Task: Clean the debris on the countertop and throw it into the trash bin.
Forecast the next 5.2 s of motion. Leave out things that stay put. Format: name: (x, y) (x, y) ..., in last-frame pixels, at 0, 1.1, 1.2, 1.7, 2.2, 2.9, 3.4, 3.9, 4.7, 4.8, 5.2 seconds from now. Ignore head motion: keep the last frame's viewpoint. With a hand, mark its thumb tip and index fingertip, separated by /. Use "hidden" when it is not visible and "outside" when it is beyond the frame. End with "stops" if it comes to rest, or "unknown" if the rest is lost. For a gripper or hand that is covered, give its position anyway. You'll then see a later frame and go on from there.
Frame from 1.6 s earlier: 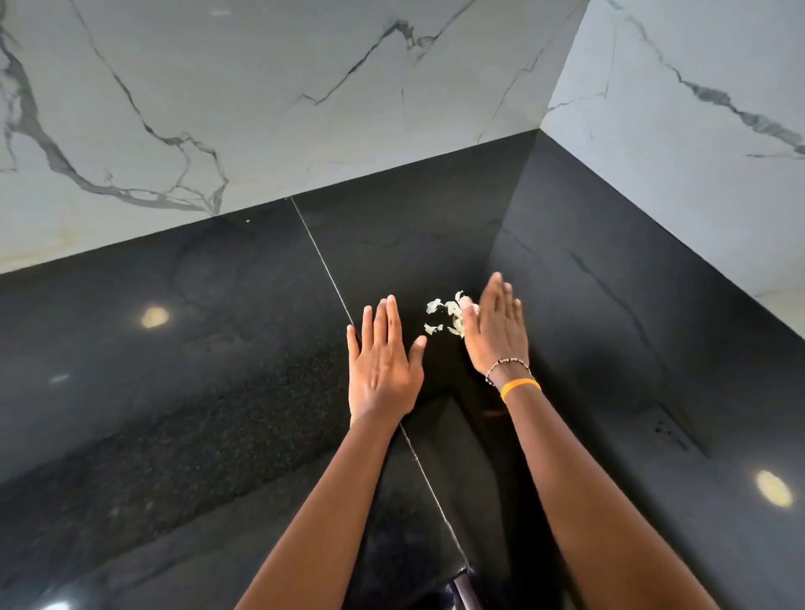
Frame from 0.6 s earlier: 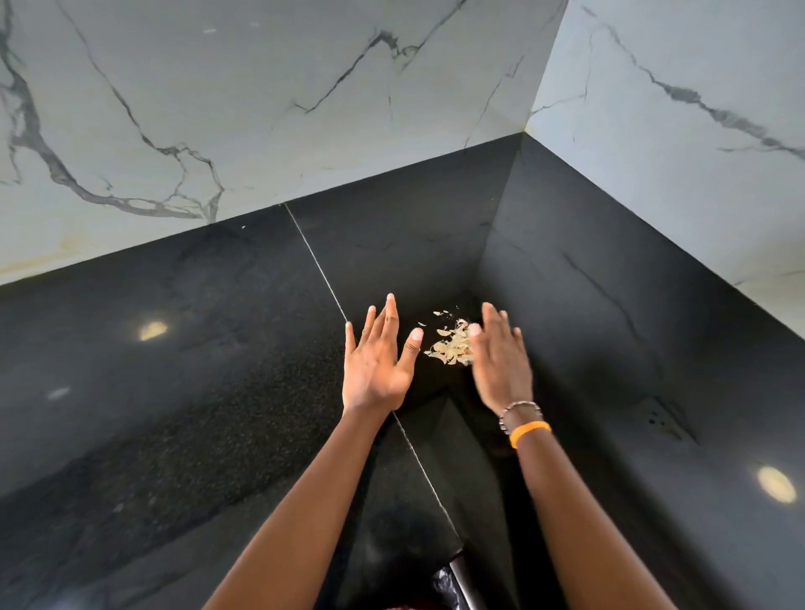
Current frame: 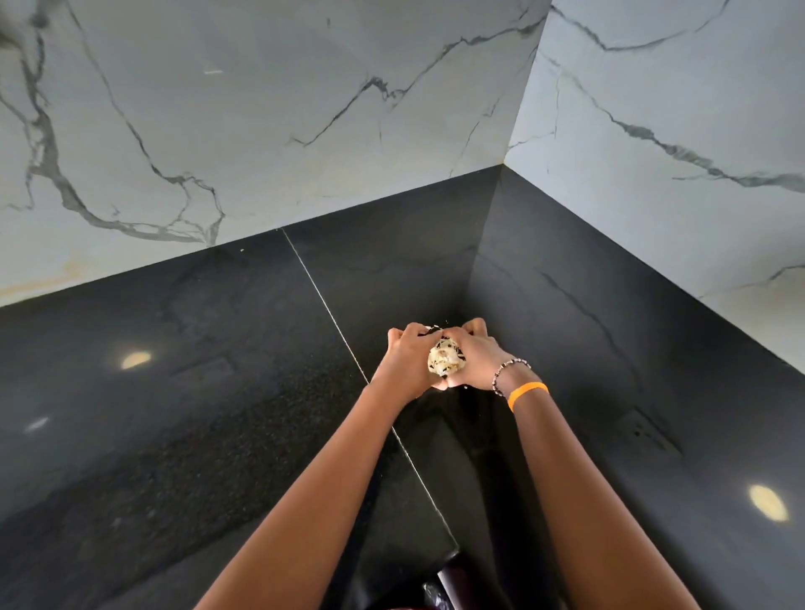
bunch of pale peel flakes: (444, 358) (442, 389) (439, 422) outside outside outside outside hidden hidden hidden hidden
left hand: (445, 382)/(446, 330) (434, 398)/(430, 394) (437, 426)/(432, 422) outside outside outside outside outside (359, 506)/(382, 505) (364, 476)/(386, 473) (374, 434)/(388, 426)
right hand: (438, 386)/(440, 336) (460, 395)/(463, 394) (459, 423)/(462, 418) outside outside outside outside outside (362, 609)/(357, 524) (376, 569)/(369, 499) (423, 413)/(420, 355)

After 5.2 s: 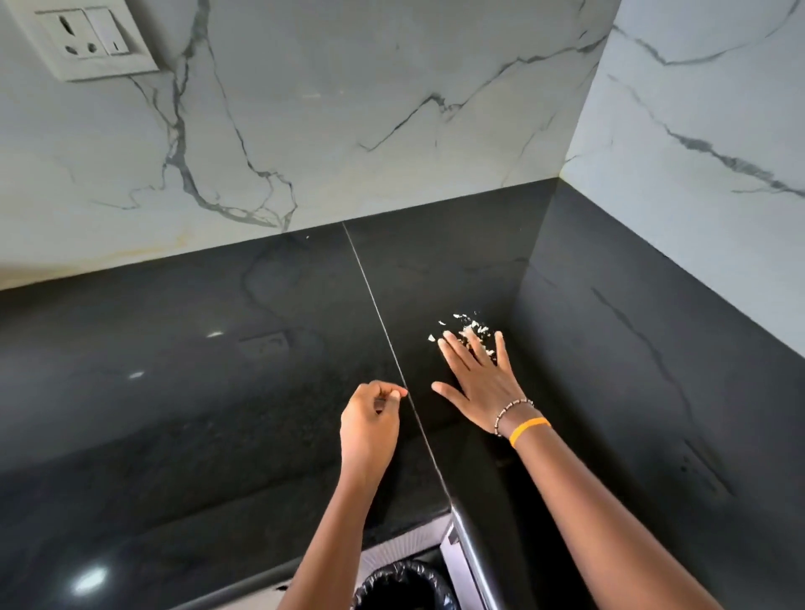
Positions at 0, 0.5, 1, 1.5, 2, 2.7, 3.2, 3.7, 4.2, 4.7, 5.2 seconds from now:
small bunch of pale peel flakes: (470, 331) (475, 340) (461, 337) (456, 336) (446, 328) (450, 327) (456, 327) (427, 320) (415, 342) (421, 337) (389, 332)
left hand: (390, 390)/(403, 385) (449, 365)/(412, 315) (457, 358)/(438, 302) (451, 360)/(435, 308) (420, 336)/(425, 301) (412, 321)/(425, 309) (409, 307)/(435, 305) (414, 315)/(445, 303) (417, 314)/(449, 303) (413, 306)/(441, 299) (384, 304)/(407, 293)
right hand: (435, 378)/(444, 335) (467, 357)/(506, 332) (464, 307)/(474, 284) (486, 348)/(507, 322) (440, 338)/(467, 302) (455, 371)/(447, 349) (461, 323)/(459, 316) (430, 320)/(421, 311) (414, 320)/(410, 320) (440, 317)/(435, 306) (425, 323)/(462, 304)

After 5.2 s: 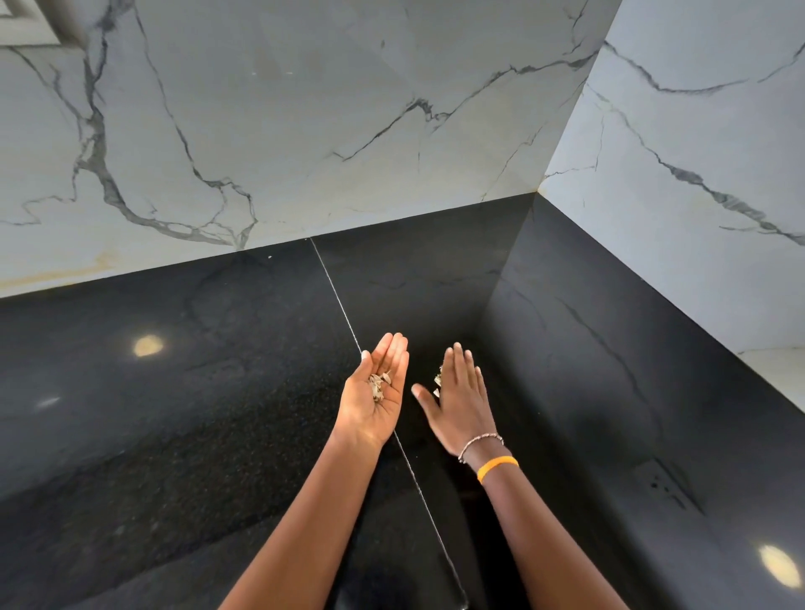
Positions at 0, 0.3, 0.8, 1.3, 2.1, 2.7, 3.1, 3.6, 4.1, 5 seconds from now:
small bunch of pale peel flakes: (379, 385) (377, 387) (393, 391) (397, 391) (370, 384) (376, 388) (381, 389) (393, 387) (357, 383) (338, 388)
left hand: (372, 352)/(399, 338) (371, 353)/(397, 339) (387, 358)/(416, 346) (390, 359)/(424, 343) (359, 351)/(392, 337) (363, 354)/(403, 342) (368, 363)/(406, 346) (381, 357)/(412, 346) (349, 353)/(378, 335) (332, 356)/(362, 335)
right hand: (421, 374)/(457, 346) (426, 394)/(436, 355) (437, 410)/(430, 393) (407, 366)/(398, 365) (428, 374)/(458, 345) (434, 408)/(431, 402) (439, 363)/(430, 360) (425, 357)/(404, 374) (416, 432)/(420, 373) (399, 348)/(418, 314)

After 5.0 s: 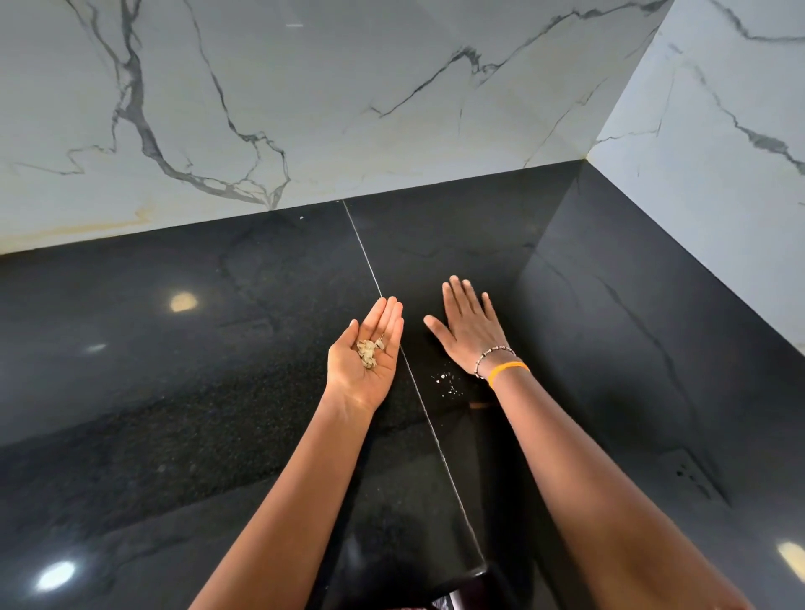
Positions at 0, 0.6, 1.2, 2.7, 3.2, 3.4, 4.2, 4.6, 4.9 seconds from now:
small bunch of pale peel flakes: (367, 352) (368, 363) (371, 387) (397, 404) (369, 393) (369, 393) (379, 399) (380, 402) (394, 407)
left hand: (362, 320)/(393, 301) (362, 328)/(395, 311) (368, 351)/(401, 334) (390, 368)/(424, 365) (365, 359)/(401, 341) (365, 357)/(401, 343) (376, 364)/(412, 352) (375, 369)/(413, 357) (384, 375)/(424, 363)
right hand: (429, 317)/(450, 283) (457, 465)/(508, 398) (452, 404)/(447, 363) (424, 381)/(396, 376) (427, 431)/(474, 386) (412, 444)/(440, 386) (420, 449)/(453, 394) (459, 381)/(451, 386) (405, 392)/(390, 392)

